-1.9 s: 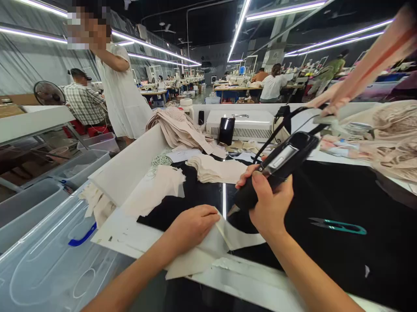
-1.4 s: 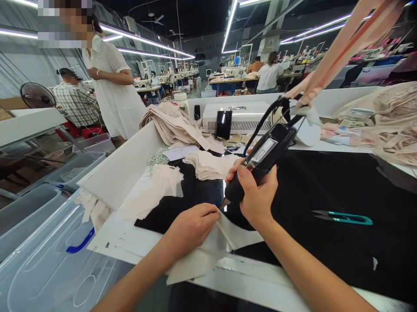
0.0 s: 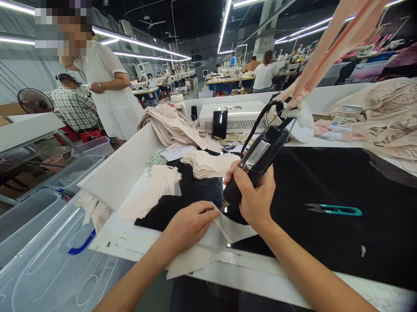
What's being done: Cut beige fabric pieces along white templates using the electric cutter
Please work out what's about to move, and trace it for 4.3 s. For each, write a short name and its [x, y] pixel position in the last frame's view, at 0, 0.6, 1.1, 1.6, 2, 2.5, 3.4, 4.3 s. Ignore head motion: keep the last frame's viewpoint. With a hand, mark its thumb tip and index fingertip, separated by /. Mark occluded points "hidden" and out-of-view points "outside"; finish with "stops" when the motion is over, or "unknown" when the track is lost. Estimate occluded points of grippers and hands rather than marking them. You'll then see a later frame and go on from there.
black electric cutter: [259, 159] [269, 165] [265, 167] [264, 167] [276, 169] [315, 172] [307, 174] [284, 172]
beige fabric piece: [210, 243] [215, 239] [215, 241] [216, 241] [216, 240] [227, 235] [218, 225] [216, 222]
left hand: [212, 216]/[219, 215] [220, 225]/[223, 226] [218, 227]/[224, 226] [216, 227]/[224, 226] [215, 227]/[225, 225] [226, 228]/[229, 226] [230, 234]/[236, 233] [230, 234]/[237, 231]
right hand: [231, 167]/[242, 166] [238, 169]/[250, 168] [234, 172]/[246, 171] [235, 172]/[248, 172] [239, 176]/[254, 174] [273, 180]/[282, 172] [266, 181]/[278, 176] [245, 178]/[260, 175]

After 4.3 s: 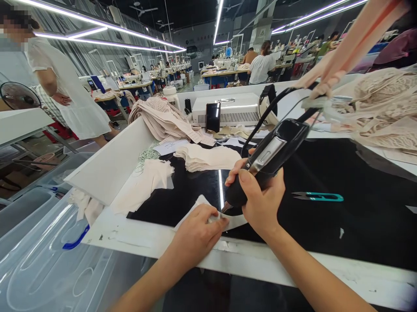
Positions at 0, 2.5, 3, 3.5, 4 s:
black electric cutter: [268, 161] [294, 147] hidden hidden hidden
beige fabric piece: [207, 213] [196, 198] [211, 149] [212, 158] [210, 161]
left hand: [221, 224]/[228, 221] [196, 169]/[201, 178] [198, 137]/[191, 147] [195, 152]/[191, 154] [166, 157]/[161, 157]

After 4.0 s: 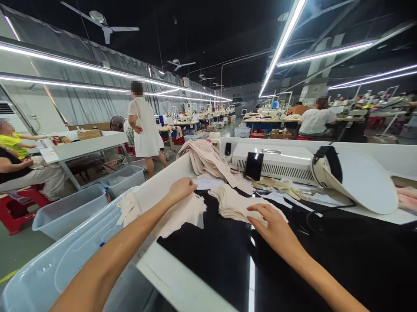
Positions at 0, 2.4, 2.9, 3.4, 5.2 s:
beige fabric piece: [181, 214] [233, 278] [249, 284] [232, 261] [223, 250]
left hand: [200, 189]/[195, 188] [246, 249]/[236, 253] [259, 307]/[241, 289] [216, 244]/[218, 236] [260, 307]/[256, 297]

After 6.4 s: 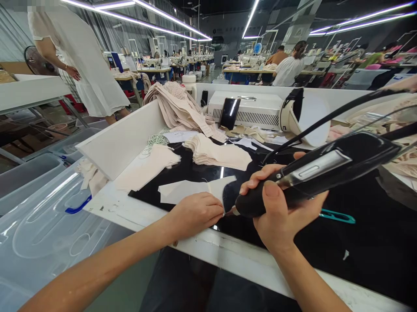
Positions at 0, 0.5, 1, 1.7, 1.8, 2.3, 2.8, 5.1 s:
black electric cutter: [316, 172] [315, 171] [315, 171] [312, 168] [320, 165] [306, 167] [307, 166] hidden
right hand: [261, 176]/[290, 165] [261, 175]/[290, 165] [257, 176]/[294, 162] [259, 172]/[292, 166] [261, 170]/[298, 160] [256, 171]/[287, 165] [254, 170]/[284, 167] unknown

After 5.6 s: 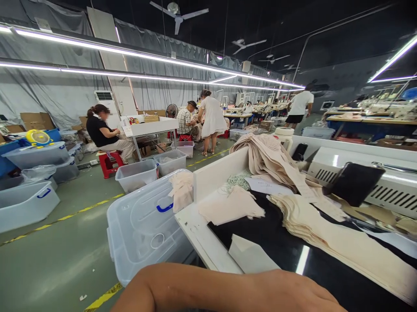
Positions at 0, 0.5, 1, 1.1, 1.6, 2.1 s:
beige fabric piece: hidden [269, 282] [263, 278] stops

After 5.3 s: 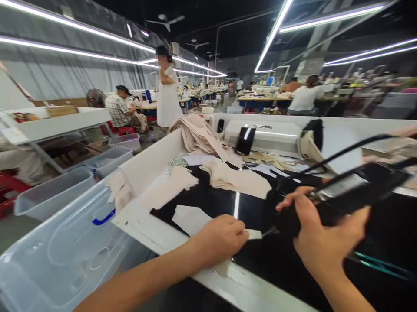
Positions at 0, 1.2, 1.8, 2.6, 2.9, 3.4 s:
black electric cutter: [342, 198] [314, 189] [323, 188] [327, 198] [339, 197] [350, 203]
left hand: [242, 237]/[240, 241] [233, 236]/[240, 241] [234, 236]/[242, 240] [235, 238]/[243, 240] stops
right hand: [289, 192]/[329, 200] [271, 185]/[298, 186] [276, 186]/[305, 188] [278, 195]/[303, 199] [283, 193]/[311, 198] [293, 195]/[325, 202]

